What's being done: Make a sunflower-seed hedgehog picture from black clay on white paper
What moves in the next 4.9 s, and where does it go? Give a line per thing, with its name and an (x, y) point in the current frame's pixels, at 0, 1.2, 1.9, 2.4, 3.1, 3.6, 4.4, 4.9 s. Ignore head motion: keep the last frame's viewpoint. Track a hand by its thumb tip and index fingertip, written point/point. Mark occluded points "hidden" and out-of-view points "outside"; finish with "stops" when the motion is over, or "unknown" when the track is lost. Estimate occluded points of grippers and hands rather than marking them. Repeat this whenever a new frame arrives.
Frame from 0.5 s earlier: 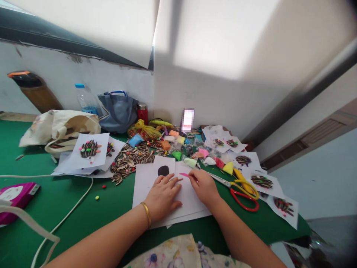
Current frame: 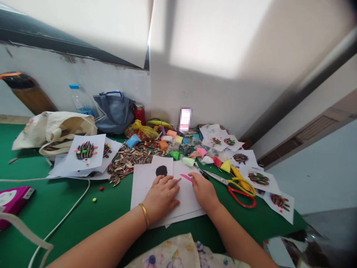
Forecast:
pink plastic clay knife: (186, 177) (187, 185) (184, 184) (185, 186) (183, 186) (189, 173) hidden hidden
small brown clay piece: hidden hidden hidden (183, 179) (183, 179) (183, 179) (173, 169) (168, 170)
left hand: (179, 202)/(181, 190) (179, 205)/(182, 191) (179, 205)/(182, 191) (179, 205)/(182, 191) (179, 205)/(183, 191) (181, 207)/(184, 200) (171, 186)/(172, 184) (162, 177)/(162, 176)
right hand: (194, 179)/(188, 175) (190, 189)/(184, 182) (188, 189)/(183, 182) (188, 191)/(182, 183) (188, 193)/(182, 186) (194, 176)/(189, 170) (174, 169)/(172, 170) (169, 169)/(170, 170)

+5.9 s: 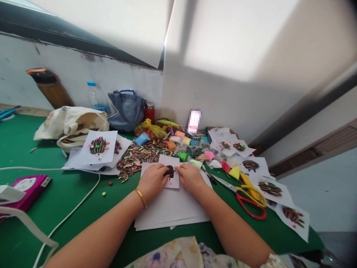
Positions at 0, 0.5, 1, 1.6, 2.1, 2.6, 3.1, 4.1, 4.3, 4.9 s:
small brown clay piece: hidden hidden hidden (186, 186) (180, 175) (175, 174) stops
right hand: (181, 174)/(174, 169) (181, 175)/(174, 169) (183, 173)/(176, 167) (188, 185)/(185, 184) (181, 176)/(179, 176) (175, 174)/(175, 174) (181, 176)/(174, 171) (183, 179)/(175, 172) stops

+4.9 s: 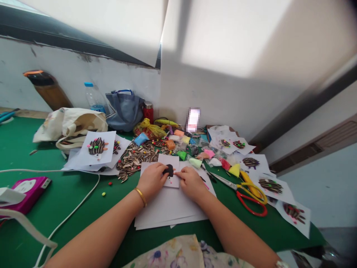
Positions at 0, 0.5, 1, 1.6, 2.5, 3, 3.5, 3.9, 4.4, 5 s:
left hand: (167, 174)/(169, 170) (167, 174)/(169, 170) (167, 173)/(169, 170) (167, 173)/(169, 169) (166, 170)/(168, 164) (169, 186)/(171, 163) (170, 188)/(171, 164) unknown
right hand: (183, 178)/(175, 173) (182, 179)/(173, 172) (182, 177)/(174, 171) (181, 174)/(174, 170) (186, 177)/(178, 162) (187, 178)/(178, 165) (183, 176)/(174, 170) (183, 176)/(174, 169) (183, 177)/(175, 172) (181, 178)/(174, 176)

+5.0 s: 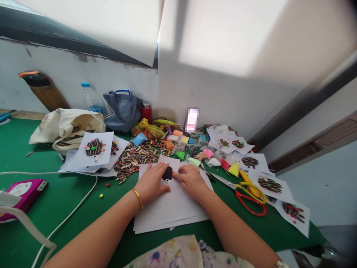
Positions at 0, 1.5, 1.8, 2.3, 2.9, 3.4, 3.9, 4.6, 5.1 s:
pink plastic clay knife: hidden (194, 174) (194, 174) (196, 160) (179, 173) (176, 176) (178, 175) (176, 179) (175, 179)
right hand: (180, 178)/(173, 177) (195, 176)/(197, 175) (197, 174)/(198, 175) (199, 165)/(199, 166) (182, 175)/(178, 172) (180, 177)/(178, 176) (183, 177)/(180, 176) (181, 181)/(181, 182) (179, 182)/(178, 183)

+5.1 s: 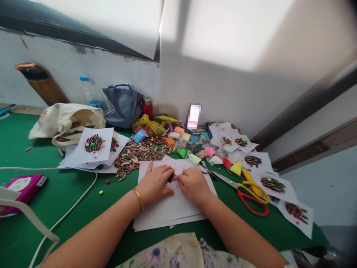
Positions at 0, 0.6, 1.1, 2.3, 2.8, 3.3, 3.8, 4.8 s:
pink plastic clay knife: (176, 178) (175, 178) hidden (199, 177) stops
thin black clay scrap: (201, 173) (201, 173) (201, 173) (201, 173) (201, 171) (198, 169) (177, 180) hidden
left hand: (173, 192)/(177, 171) (173, 192)/(177, 171) (174, 192)/(176, 169) (173, 191)/(176, 167) (172, 191)/(175, 166) (172, 186)/(174, 166) (179, 186)/(183, 178) (171, 167)/(169, 164)
right hand: (180, 180)/(179, 181) (180, 180)/(179, 181) (186, 177)/(179, 174) (204, 165)/(203, 166) (202, 170)/(202, 172) (199, 167)/(197, 168) (176, 180)/(179, 180) (196, 140)/(196, 132)

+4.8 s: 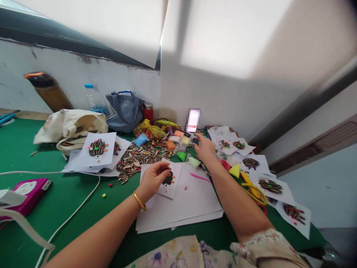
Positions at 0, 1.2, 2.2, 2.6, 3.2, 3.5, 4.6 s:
clear bag of black clay: (195, 139) (181, 172) (191, 169) stops
clear bag of brown clay: hidden (202, 157) (202, 157) (197, 158) (189, 160) (174, 175) (198, 152)
left hand: (172, 170)/(170, 167) (175, 178)/(177, 172) (180, 187)/(182, 180) (172, 175)/(174, 177) (170, 172)/(169, 171) (170, 171)/(170, 172) (166, 169)/(168, 162)
right hand: (195, 144)/(196, 136) (183, 172)/(178, 166) (181, 182)/(182, 181) (198, 162)/(192, 157) (195, 163)/(193, 161) (180, 177)/(178, 176) (200, 153)/(200, 155)

